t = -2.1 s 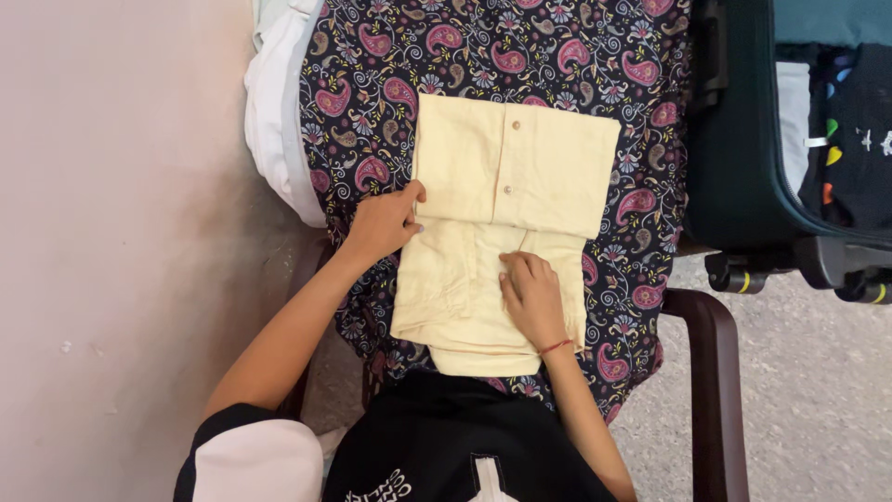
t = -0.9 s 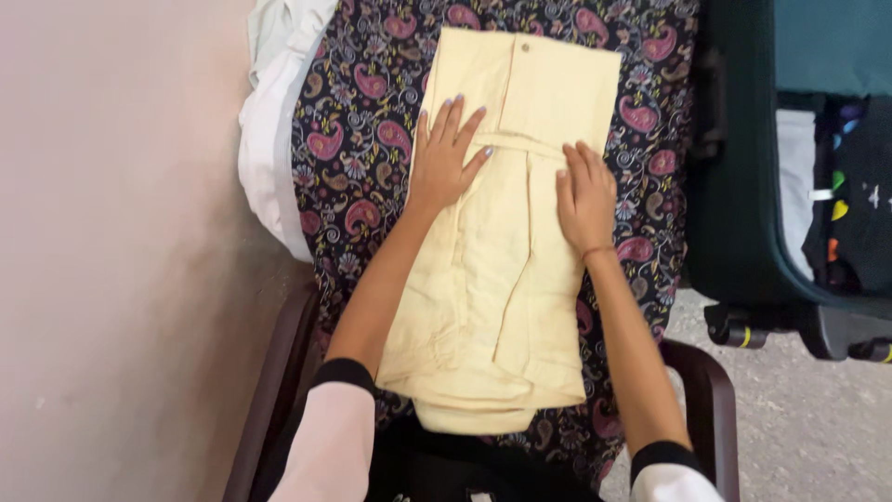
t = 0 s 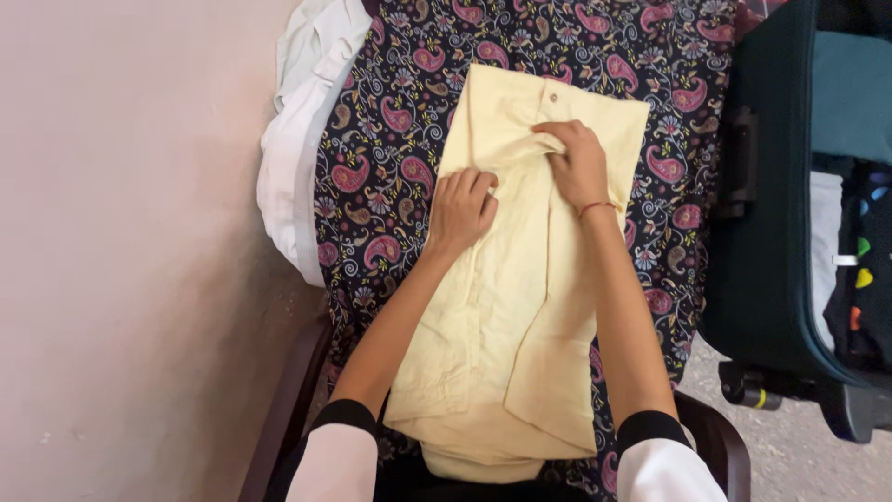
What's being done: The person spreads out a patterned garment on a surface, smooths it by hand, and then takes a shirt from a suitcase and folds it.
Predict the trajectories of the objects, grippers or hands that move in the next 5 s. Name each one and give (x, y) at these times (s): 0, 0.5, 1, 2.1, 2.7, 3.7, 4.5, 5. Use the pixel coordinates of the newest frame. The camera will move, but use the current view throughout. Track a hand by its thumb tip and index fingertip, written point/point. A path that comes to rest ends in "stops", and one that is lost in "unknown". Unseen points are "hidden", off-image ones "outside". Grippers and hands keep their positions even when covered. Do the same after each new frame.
pale yellow button-up shirt: (516, 272) (525, 256) (532, 221) (530, 208) (527, 230) (537, 235) (532, 220) (534, 224)
left hand: (491, 195)/(492, 184) (495, 196)/(496, 184) (492, 192)/(495, 182) (454, 342)/(467, 293) (444, 365)/(465, 345) (452, 362)/(456, 347) (475, 199)/(471, 169) (476, 167)/(477, 136)
right hand: (552, 154)/(537, 129) (578, 61)/(582, 48) (530, 117)/(546, 85) (492, 382)/(514, 342) (510, 390)/(509, 365) (653, 407)/(659, 384) (644, 134)/(654, 120) (645, 87)/(656, 66)

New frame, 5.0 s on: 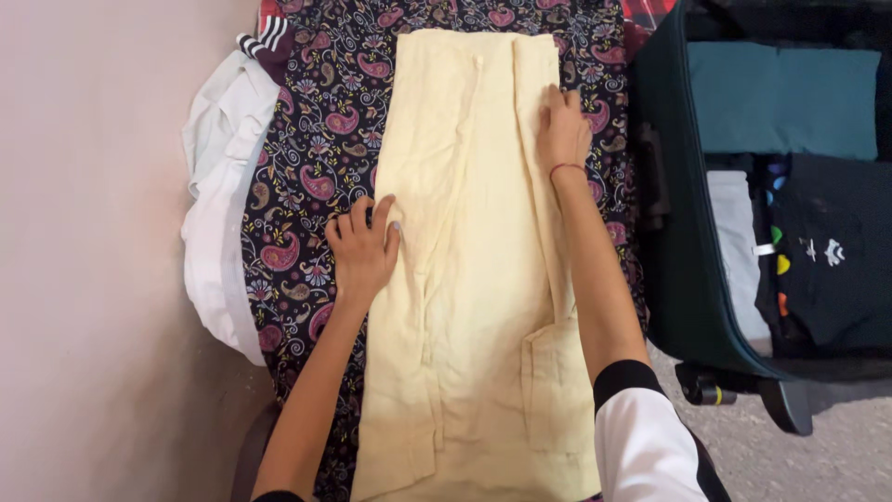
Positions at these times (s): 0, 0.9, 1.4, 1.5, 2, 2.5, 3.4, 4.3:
pale yellow button-up shirt: (474, 258) (488, 254) (493, 259) (492, 264) (489, 259) (492, 251) (494, 262) (499, 259)
left hand: (395, 225)/(387, 196) (395, 223)/(389, 197) (393, 224)/(388, 197) (392, 224)/(387, 199) (392, 219)/(386, 193) (396, 249)/(388, 213) (379, 352)/(382, 305) (380, 349)/(382, 304)
right hand: (545, 112)/(550, 91) (594, 89)/(592, 73) (603, 119)/(613, 85) (589, 116)/(602, 85) (607, 304)/(618, 288) (597, 378)/(609, 366) (627, 424)/(637, 403) (511, 381)/(537, 344)

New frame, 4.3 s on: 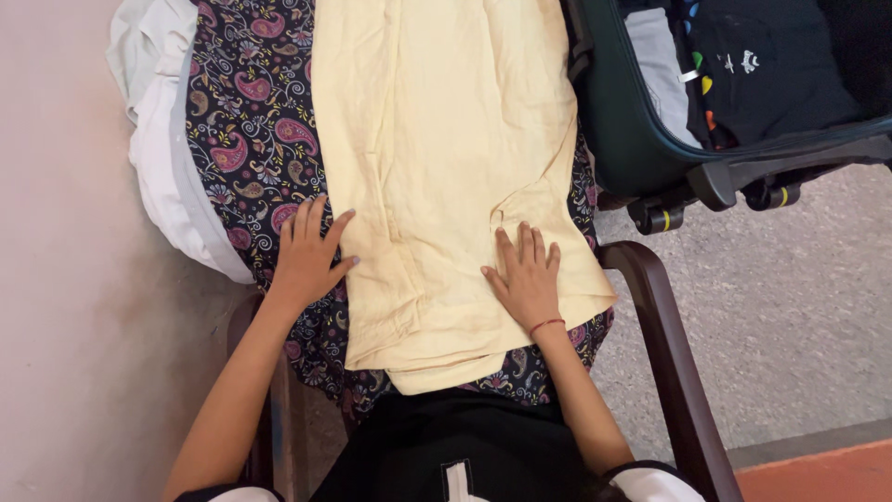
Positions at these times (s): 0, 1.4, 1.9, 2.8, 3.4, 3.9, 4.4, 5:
left hand: (354, 257)/(348, 210) (413, 308)/(421, 289) (401, 298)/(410, 286) (394, 317)/(411, 283) (360, 301)/(376, 291) (306, 299)/(304, 264) (299, 297)/(292, 288) (300, 296)/(296, 279)
right hand: (485, 269)/(503, 230) (502, 265)/(504, 231) (637, 229)/(648, 206) (490, 208)/(511, 168) (483, 202)/(499, 166) (483, 203)/(500, 167) (483, 203)/(501, 165) (682, 243)/(686, 226)

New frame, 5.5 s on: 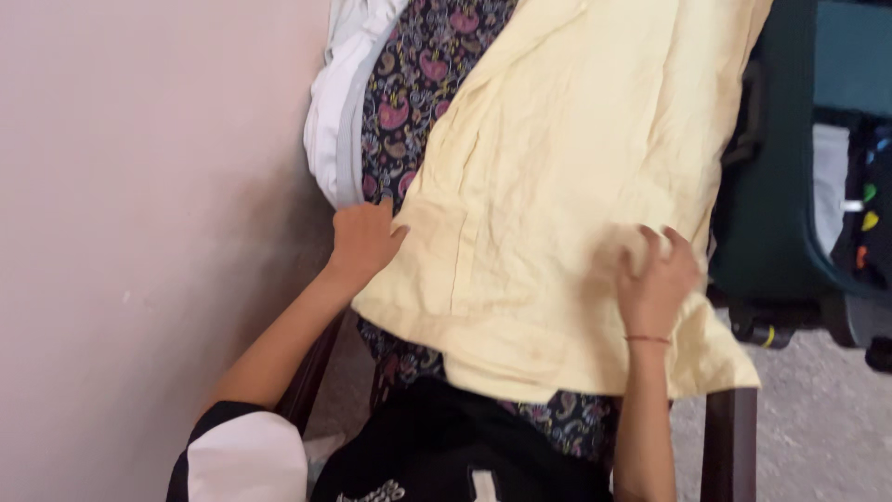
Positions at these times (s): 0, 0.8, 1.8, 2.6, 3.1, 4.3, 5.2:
pale yellow button-up shirt: (571, 188) (561, 196) (558, 194) (564, 179) (563, 166) (574, 185) (580, 185)
left hand: (407, 232)/(386, 218) (501, 49)/(505, 39) (410, 57)/(400, 62) (427, 29)/outside (447, 178)/(423, 131) (412, 233)/(412, 182) (458, 297)/(470, 288)
right hand: (626, 254)/(644, 231) (614, 177)/(614, 165) (620, 181)/(617, 170) (621, 177)/(619, 165) (625, 173)/(622, 161) (604, 295)/(623, 270) (608, 292)/(624, 271)

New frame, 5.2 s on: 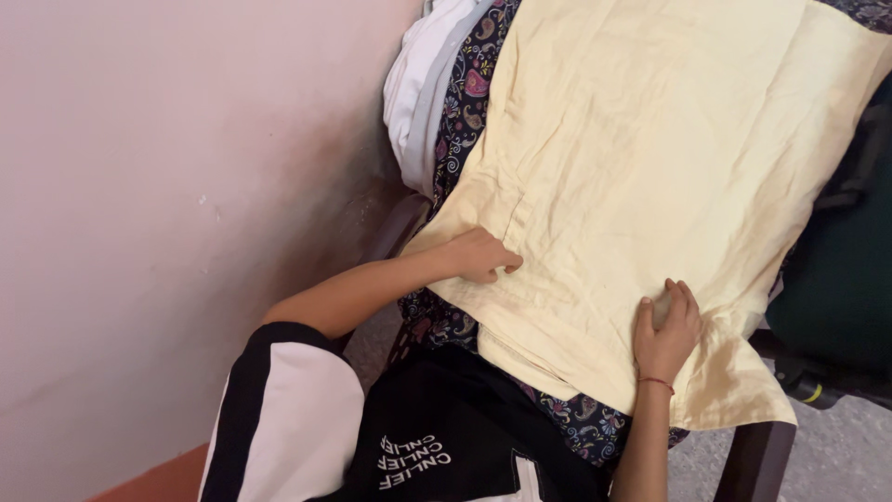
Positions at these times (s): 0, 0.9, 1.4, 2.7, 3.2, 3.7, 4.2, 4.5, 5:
pale yellow button-up shirt: (641, 188) (631, 189) (635, 196) (640, 164) (625, 176) (627, 181) (610, 190) (591, 187) (599, 193)
left hand: (493, 275)/(506, 270) (432, 164)/(447, 127) (471, 234)/(482, 209) (481, 203)/(481, 195) (483, 305)/(498, 268) (483, 270)/(494, 255) (463, 235)/(468, 212) (454, 222)/(453, 195) (459, 210)/(454, 177)
right hand: (646, 300)/(667, 283) (648, 297)/(668, 280) (653, 307)/(675, 288) (629, 313)/(631, 315) (595, 282)/(592, 280) (642, 292)/(629, 286) (663, 353)/(646, 344) (660, 359)/(642, 351) (671, 344)/(651, 337)

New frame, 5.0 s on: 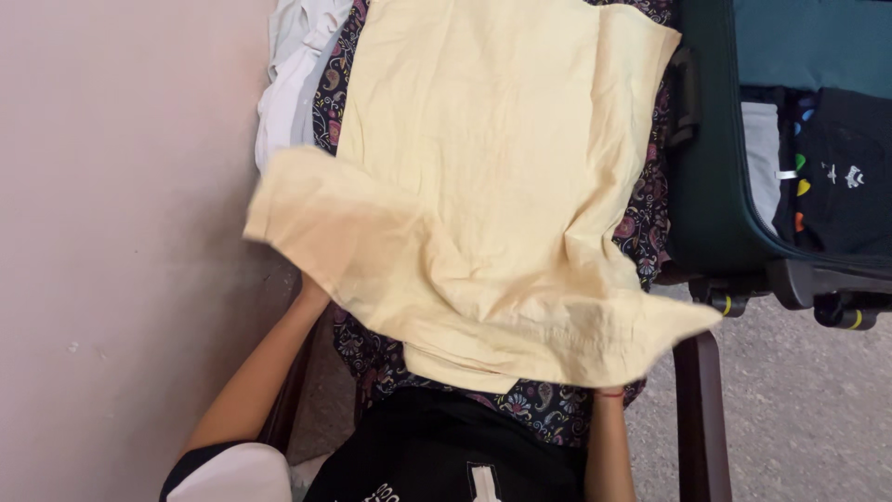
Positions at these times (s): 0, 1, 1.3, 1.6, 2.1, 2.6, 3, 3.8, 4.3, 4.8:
pale yellow button-up shirt: (495, 188) (492, 280) (499, 246) (503, 194) (500, 80) (503, 81) (500, 75) (504, 65) (488, 128) (488, 133)
left hand: (373, 246)/(358, 216) (367, 215)/(339, 189) (361, 171)/(327, 151) (369, 98)/(328, 84) (405, 24)/(353, 4) (401, 151)/(363, 110) (365, 137)/(348, 132) (336, 109)/(330, 99) (321, 187)/(319, 189) (304, 188)/(298, 188)
right hand: (604, 303)/(587, 302) (704, 343)/(677, 331) (615, 312)/(600, 314) (643, 184)/(636, 192) (635, 50)/(651, 56) (613, 174)/(639, 152) (607, 215)/(634, 197) (650, 188)/(659, 183) (657, 255)/(656, 276) (664, 261)/(665, 252)

